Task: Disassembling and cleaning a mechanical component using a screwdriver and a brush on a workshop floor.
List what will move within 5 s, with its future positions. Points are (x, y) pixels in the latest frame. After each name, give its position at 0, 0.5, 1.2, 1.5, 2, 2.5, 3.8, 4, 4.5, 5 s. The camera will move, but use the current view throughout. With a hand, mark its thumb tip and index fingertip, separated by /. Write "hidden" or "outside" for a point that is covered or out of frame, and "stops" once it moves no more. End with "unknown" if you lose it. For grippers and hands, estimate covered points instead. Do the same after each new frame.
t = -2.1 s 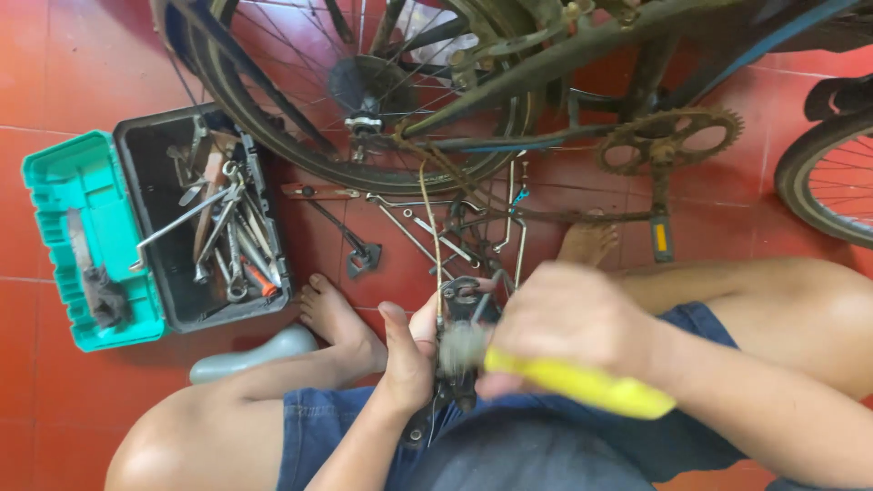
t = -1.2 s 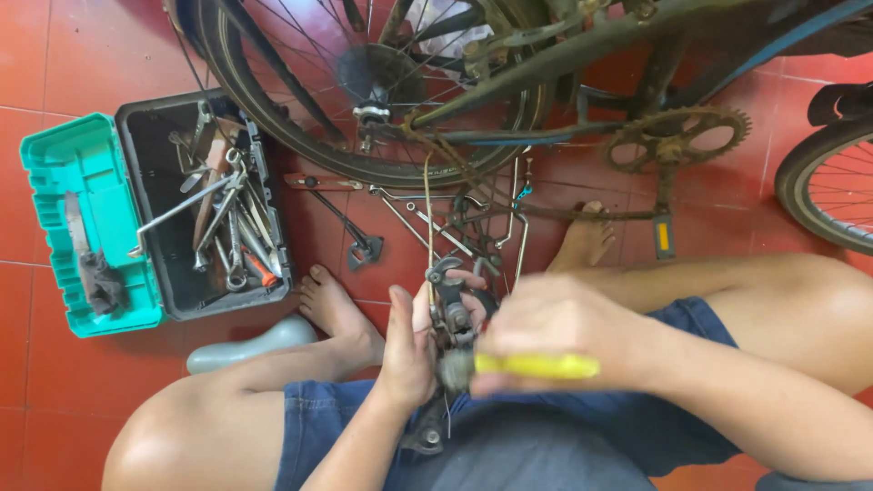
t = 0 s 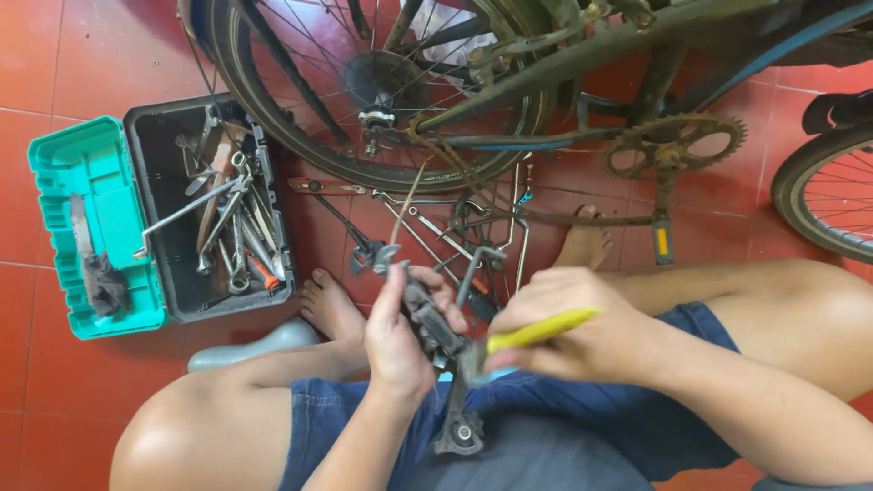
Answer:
dark metal bicycle rear derailleur: (435, 325) (423, 342) (415, 338) (416, 332) (426, 297) (429, 277) (417, 285) (432, 278) (457, 280) (471, 302)
yellow-handled paintbrush: (528, 336) (524, 393) (595, 337) (593, 348) (533, 285) (502, 309) (541, 426) (533, 385) (532, 372) (526, 356)
long L-shaped steel hex key: (471, 273) (531, 277) (493, 249) (476, 239) (440, 233) hidden hidden hidden (383, 284) (363, 299)
left hand: (392, 269)/(436, 279) (393, 267)/(427, 307) (385, 275)/(411, 304) (367, 271)/(405, 283) (351, 249)/(391, 252) (386, 284)/(428, 238) (370, 278)/(437, 276) (377, 276)/(452, 263) (441, 278)/(441, 319) (468, 276)/(459, 285)
right hand: (486, 364)/(491, 344) (491, 434)/(496, 405) (510, 353)/(511, 314) (507, 374)/(518, 348) (484, 305)/(490, 295) (478, 299)/(481, 326) (476, 457)/(481, 409) (471, 372)/(487, 334) (493, 390)/(517, 376) (493, 367)/(504, 354)

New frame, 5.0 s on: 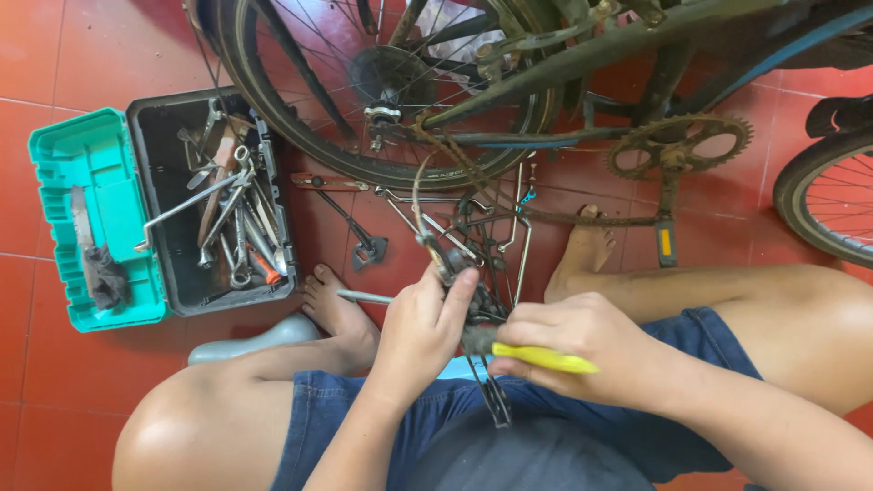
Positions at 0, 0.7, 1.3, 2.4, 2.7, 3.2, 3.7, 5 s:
dark metal bicycle rear derailleur: (472, 300) (462, 276) (466, 297) (470, 305) (470, 330) (475, 325) (486, 316) (480, 296)
yellow-handled paintbrush: (528, 355) (520, 394) (518, 379) (606, 312) (598, 325) (579, 309) (556, 219) (498, 220)
long L-shaped steel hex key: (364, 296) (335, 304) (338, 302) (400, 271) (402, 280) (379, 278) (376, 282) (365, 283)
left hand: (470, 273)/(460, 282) (481, 281)/(451, 297) (479, 278)/(443, 313) (435, 276)/(445, 333) (444, 293)/(436, 332) (490, 355)/(475, 326) (510, 326)/(460, 339) (494, 299)/(465, 309)
right hand: (495, 366)/(506, 352) (487, 407)/(502, 386) (491, 408)/(505, 385) (545, 343)/(539, 337) (535, 349)/(538, 335) (517, 331)/(523, 310) (534, 227)/(530, 230) (473, 241)/(472, 237)

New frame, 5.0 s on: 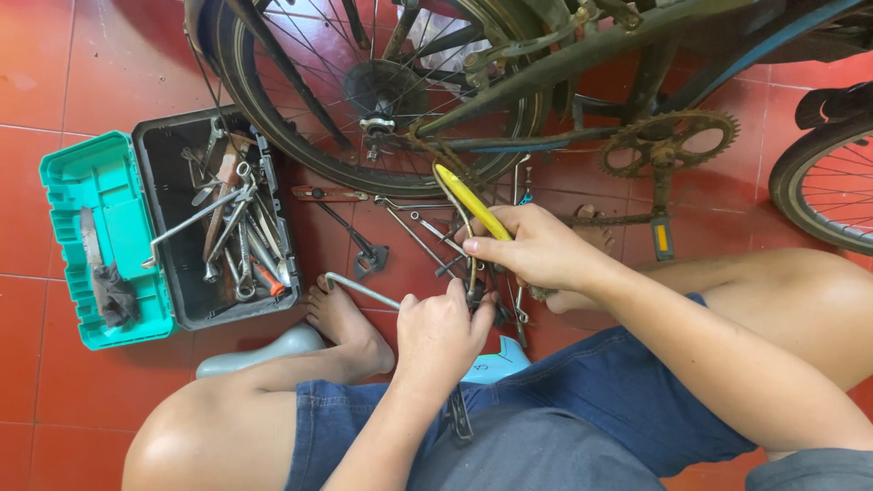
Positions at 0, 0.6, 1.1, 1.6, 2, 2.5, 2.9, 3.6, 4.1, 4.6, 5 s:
dark metal bicycle rear derailleur: (476, 297) (452, 299) (459, 343) (459, 342) (460, 337) (464, 349) (471, 343) (462, 336) (454, 348) (462, 348) (431, 349)
yellow-handled paintbrush: (488, 222) (531, 209) (537, 290) (520, 247) (528, 263) (559, 247) (544, 335) (569, 275) (553, 321) (593, 260) (558, 247)
long L-shaped steel hex key: (363, 289) (371, 300) (386, 298) (379, 302) (404, 291) (512, 307) (507, 295) (497, 276) (513, 297) (531, 322) (503, 324)
left hand: (490, 299)/(461, 311) (482, 297)/(458, 321) (445, 303)/(439, 338) (452, 307)/(443, 341) (446, 303)/(433, 333) (455, 307)/(494, 338) (463, 315)/(487, 333) (451, 309)/(484, 327) (442, 307)/(480, 335) (461, 322)/(492, 345) (423, 318)/(454, 318)
right hand: (465, 244)/(465, 240) (516, 211)/(492, 228) (490, 320)/(479, 278) (475, 258)/(480, 235) (488, 294)/(483, 266) (505, 263)/(506, 244) (494, 334)/(503, 307) (521, 261)/(532, 237) (499, 322)/(500, 292) (542, 265)/(557, 279) (540, 251)/(550, 289)

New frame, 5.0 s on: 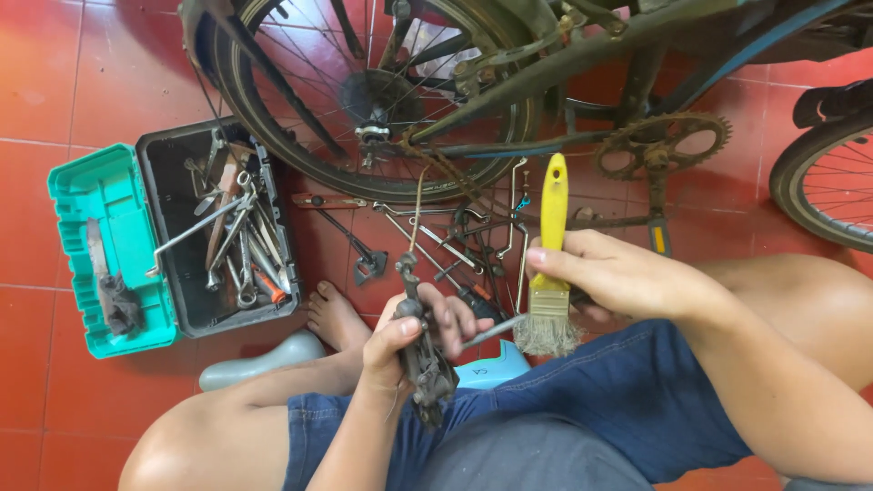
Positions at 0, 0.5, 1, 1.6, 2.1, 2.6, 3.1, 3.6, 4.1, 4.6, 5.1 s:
dark metal bicycle rear derailleur: (424, 355) (432, 323) (415, 313) (399, 290) (427, 280) (417, 270) (401, 268) (413, 285) (432, 306) (413, 302) (438, 328)
yellow-handled paintbrush: (551, 252) (556, 301) (572, 289) (540, 282) (564, 260) (549, 269) (528, 274) (533, 286) (558, 275) (507, 268) (494, 280)
long L-shaped steel hex key: (496, 330) (489, 326) (484, 323) (472, 312) (493, 288) (475, 288) (460, 287) (467, 298) (495, 303) (455, 238) (443, 247)
left hand: (415, 324)/(447, 324) (404, 290)/(425, 298) (394, 282)/(414, 288) (428, 305)/(392, 251) (462, 324)/(432, 309) (448, 315)/(416, 333) (422, 299)/(396, 298) (419, 313)/(411, 267) (432, 315)/(435, 291) (388, 281)/(432, 307) (415, 307)/(466, 320)
right hand: (532, 257)/(545, 295) (528, 312)/(545, 344) (545, 305)/(548, 337) (514, 292)/(509, 306) (542, 261)/(539, 275) (515, 280)/(532, 299) (505, 285)/(516, 292) (510, 295)/(528, 307) (530, 273)/(526, 298) (502, 282)/(516, 278) (469, 332)/(458, 324)

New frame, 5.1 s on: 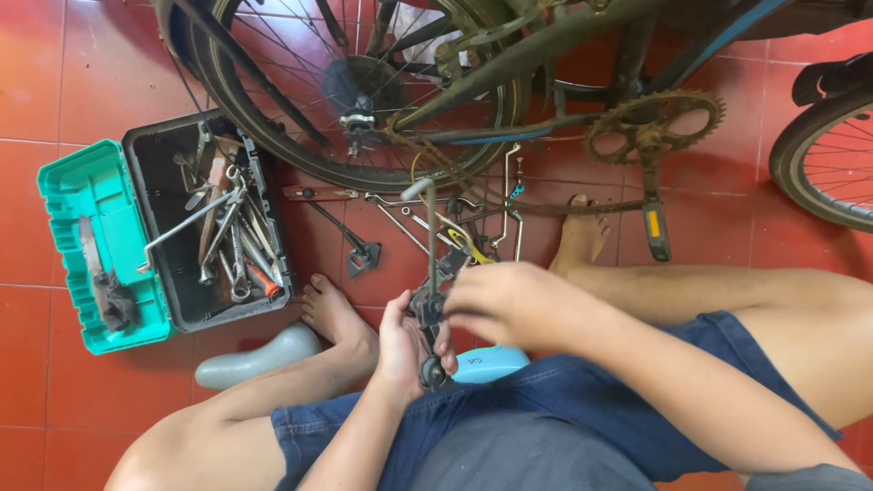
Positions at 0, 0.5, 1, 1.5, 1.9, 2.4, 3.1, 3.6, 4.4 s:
dark metal bicycle rear derailleur: (428, 316) (429, 284) (463, 301) (472, 341) (456, 348) (443, 304) (434, 314) (485, 276) (481, 227)
long L-shaped steel hex key: (432, 235) (585, 259) hidden hidden hidden hidden (585, 295) (561, 294) (523, 293)
left hand: (405, 296)/(457, 308) (399, 295)/(418, 273) (475, 358)/(438, 272) (485, 414)/(445, 322) (465, 415)/(428, 332) (451, 353)/(416, 306) (440, 320)/(451, 310) (466, 296)/(441, 210) (460, 248)/(445, 220)
right hand: (454, 319)/(443, 311) (464, 281)/(474, 274) (488, 309)/(484, 309) (496, 353)/(481, 355) (478, 358)/(464, 358) (467, 322)/(456, 308) (464, 316)/(452, 314) (484, 282)/(455, 274) (489, 240)/(490, 246)

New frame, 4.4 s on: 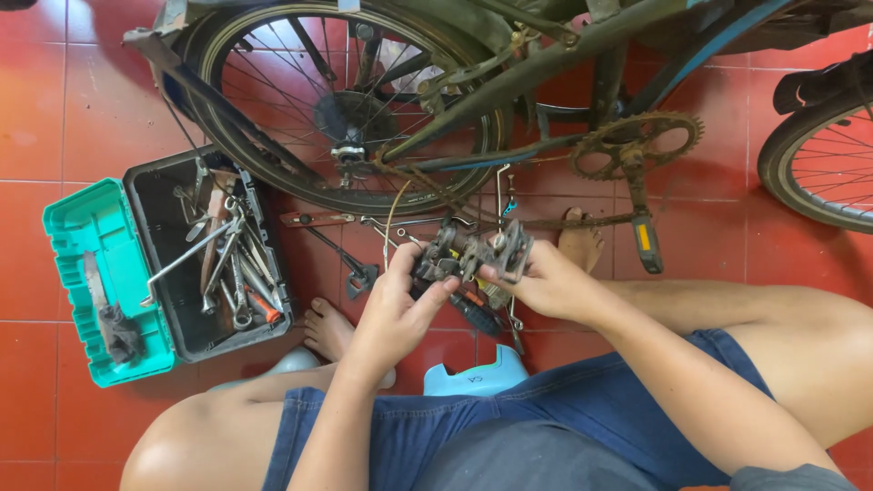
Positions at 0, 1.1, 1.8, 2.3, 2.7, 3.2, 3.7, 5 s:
dark metal bicycle rear derailleur: (471, 256) (461, 275) (451, 259) (456, 260) (446, 261) (440, 307) (442, 293) (409, 357)
long L-shaped steel hex key: (514, 321) (513, 330) hidden hidden (443, 316) hidden hidden hidden
left hand: (450, 280)/(436, 252) (455, 304)/(436, 277) (461, 290)/(438, 261) (453, 285)/(438, 259) (424, 277)/(421, 261) (397, 295)/(426, 295) (376, 320)/(412, 299) (386, 301)/(440, 283)
right hand: (479, 269)/(481, 274) (508, 261)/(490, 256) (493, 270)/(480, 238) (464, 298)/(475, 228) (446, 316)/(456, 239) (425, 335)/(417, 279) (434, 325)/(455, 279) (433, 355)/(429, 325)

